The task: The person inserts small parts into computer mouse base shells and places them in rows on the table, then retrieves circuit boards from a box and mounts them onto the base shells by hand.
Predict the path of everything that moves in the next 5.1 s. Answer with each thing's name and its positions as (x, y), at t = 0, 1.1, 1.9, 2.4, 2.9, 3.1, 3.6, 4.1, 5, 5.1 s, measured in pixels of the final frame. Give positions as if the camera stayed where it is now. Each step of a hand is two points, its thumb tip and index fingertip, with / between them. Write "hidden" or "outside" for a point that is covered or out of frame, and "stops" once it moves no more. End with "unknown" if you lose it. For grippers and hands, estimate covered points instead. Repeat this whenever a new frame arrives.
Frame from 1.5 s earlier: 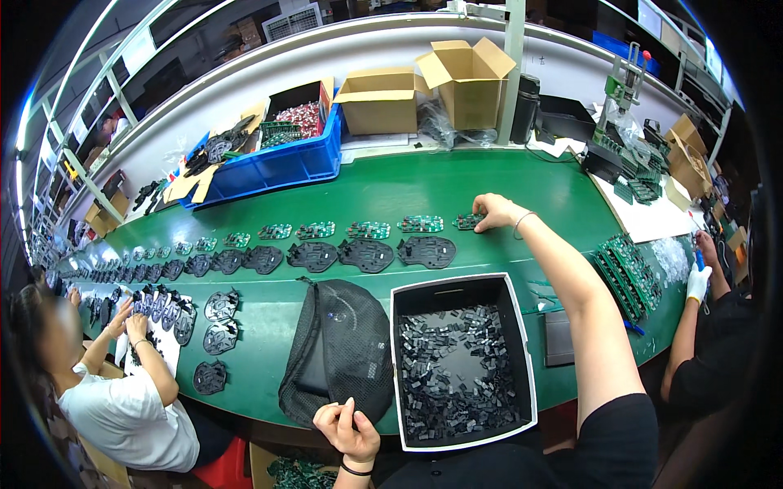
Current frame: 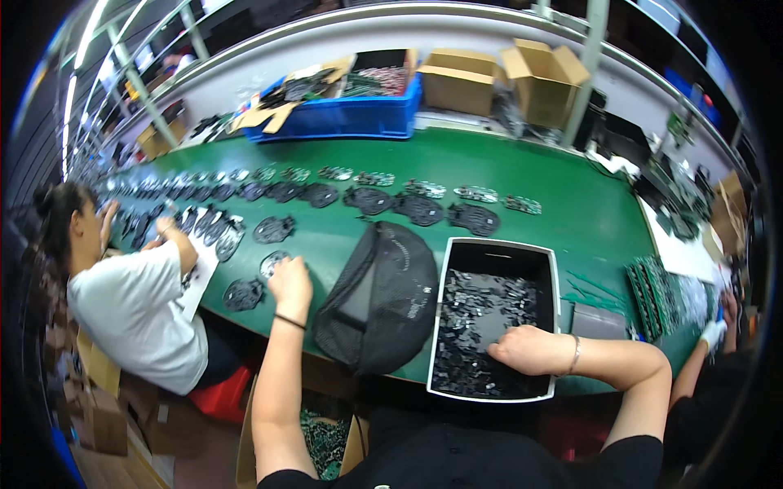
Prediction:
black mouse base shell: (275, 265) (529, 317) (520, 331) (518, 327) (523, 327) (523, 327) (526, 215) (511, 230) (504, 225) (504, 225)
black mouse base shell: (243, 295) (243, 295) (243, 295) (243, 295) (243, 295) (243, 295) (243, 295) (251, 292) (456, 288) (479, 293)
small black plastic part: hidden (562, 315) (524, 305) (515, 310) (524, 306) hidden hidden hidden hidden hidden
left hand: (303, 268)/(300, 268) (479, 362)/(494, 352) (480, 369)/(497, 358) (485, 373)/(495, 361) (487, 373)/(498, 360) (489, 372)/(499, 358) (382, 315)/(387, 304) (287, 285)/(262, 282) (433, 337)/(441, 326) (454, 341)/(463, 331)
right hand: (509, 359)/(508, 355) (566, 318)/(560, 306) (531, 316)/(531, 308) (518, 320)/(521, 305) (529, 329)/(525, 303) (535, 358)/(526, 299) (537, 238)/(540, 204) (515, 227)/(521, 214) (521, 310)/(524, 302) (536, 316)/(529, 302)

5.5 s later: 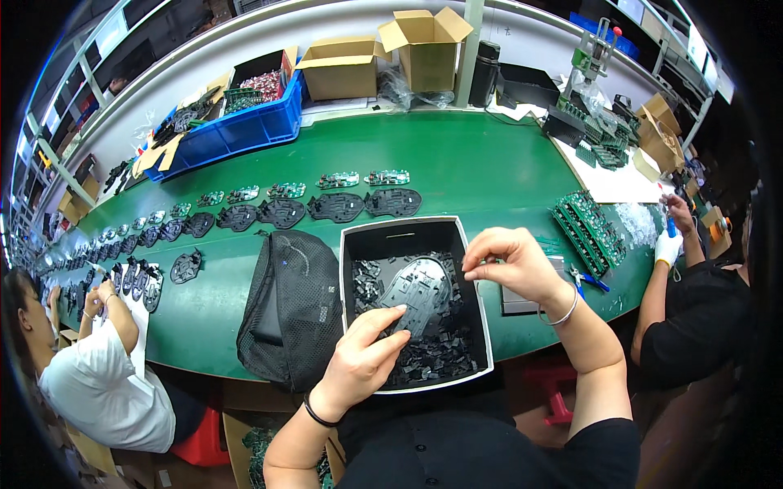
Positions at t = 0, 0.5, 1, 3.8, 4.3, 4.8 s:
black mouse base shell: (414, 297) (420, 300) (428, 308) (424, 196) stops
small black plastic part: (464, 273) (445, 263) hidden hidden hidden hidden
right hand: (469, 275)/(468, 268) (453, 268)/(452, 266) (418, 297)/(412, 279) (438, 213)/(438, 180) (576, 216)/(588, 190) (610, 206)/(610, 189)

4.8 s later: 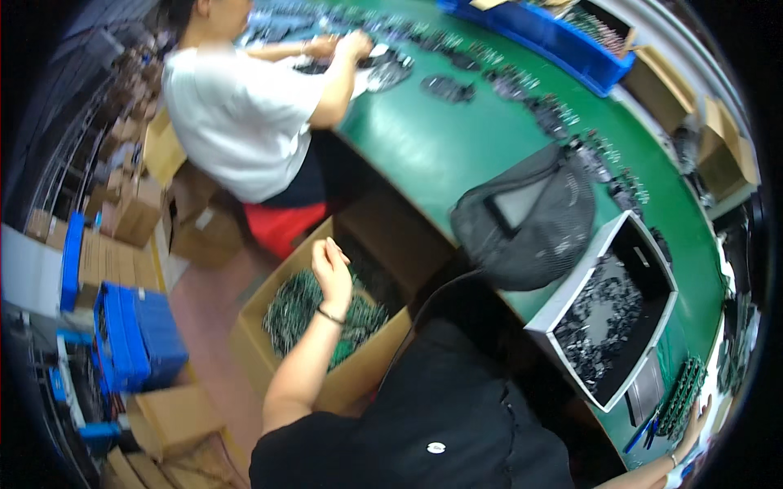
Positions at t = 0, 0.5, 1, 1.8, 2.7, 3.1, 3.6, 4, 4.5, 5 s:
bunch of green circuit boards: hidden hidden hidden hidden (338, 332) (350, 279) (511, 197) (567, 178) (601, 201) (563, 176)
green circuit board: hidden hidden hidden hidden hidden (361, 254) (549, 170) (624, 184) (693, 216) (655, 197)
left hand: (338, 245)/(336, 250) (359, 313)/(352, 299) (367, 260)/(336, 263) (377, 268)/(359, 259) (338, 318)/(333, 315) (345, 283)/(341, 270) (510, 206)/(505, 164) (577, 189)/(567, 155) (609, 202)/(595, 172) (570, 171)/(553, 152)
right hand: (698, 403)/(708, 394) (674, 346)/(687, 310) (665, 362)/(671, 330) (662, 361)/(672, 341) (668, 323)/(670, 303) (697, 326)/(701, 301) (569, 168)/(560, 162) (646, 178)/(642, 174) (707, 227)/(703, 217) (668, 203)/(668, 201)

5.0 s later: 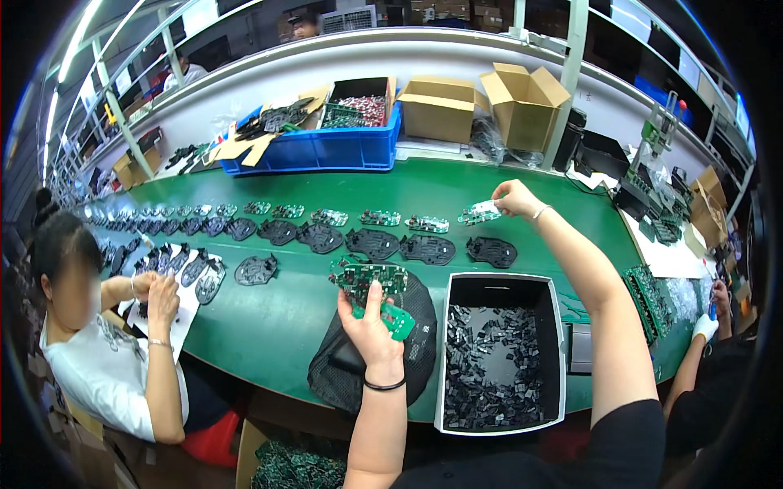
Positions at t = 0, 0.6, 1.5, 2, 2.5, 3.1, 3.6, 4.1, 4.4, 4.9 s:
bunch of green circuit boards: (374, 291) (379, 293) (389, 298) (395, 303) (406, 321) (385, 319) (398, 301) (581, 198) (592, 234) (601, 250)
green circuit board: hidden hidden hidden hidden (406, 246) (549, 230) (562, 230) stops
left hand: (376, 283)/(354, 276) (384, 283)/(360, 271) (368, 285)/(371, 270) (381, 280)/(379, 264) (389, 280)/(384, 262) (355, 293)/(368, 274) (357, 289)/(371, 274) (372, 289)/(383, 269) (380, 293)/(390, 275) (385, 294)/(395, 279)
right hand: (497, 203)/(496, 201) (425, 275)/(427, 254) (541, 227)/(542, 223) (424, 284)/(429, 264) (436, 247)/(435, 238) (563, 225)/(562, 222) (449, 312)/(435, 288) (570, 197)/(569, 187) (595, 229)/(595, 227) (595, 234)/(600, 239)

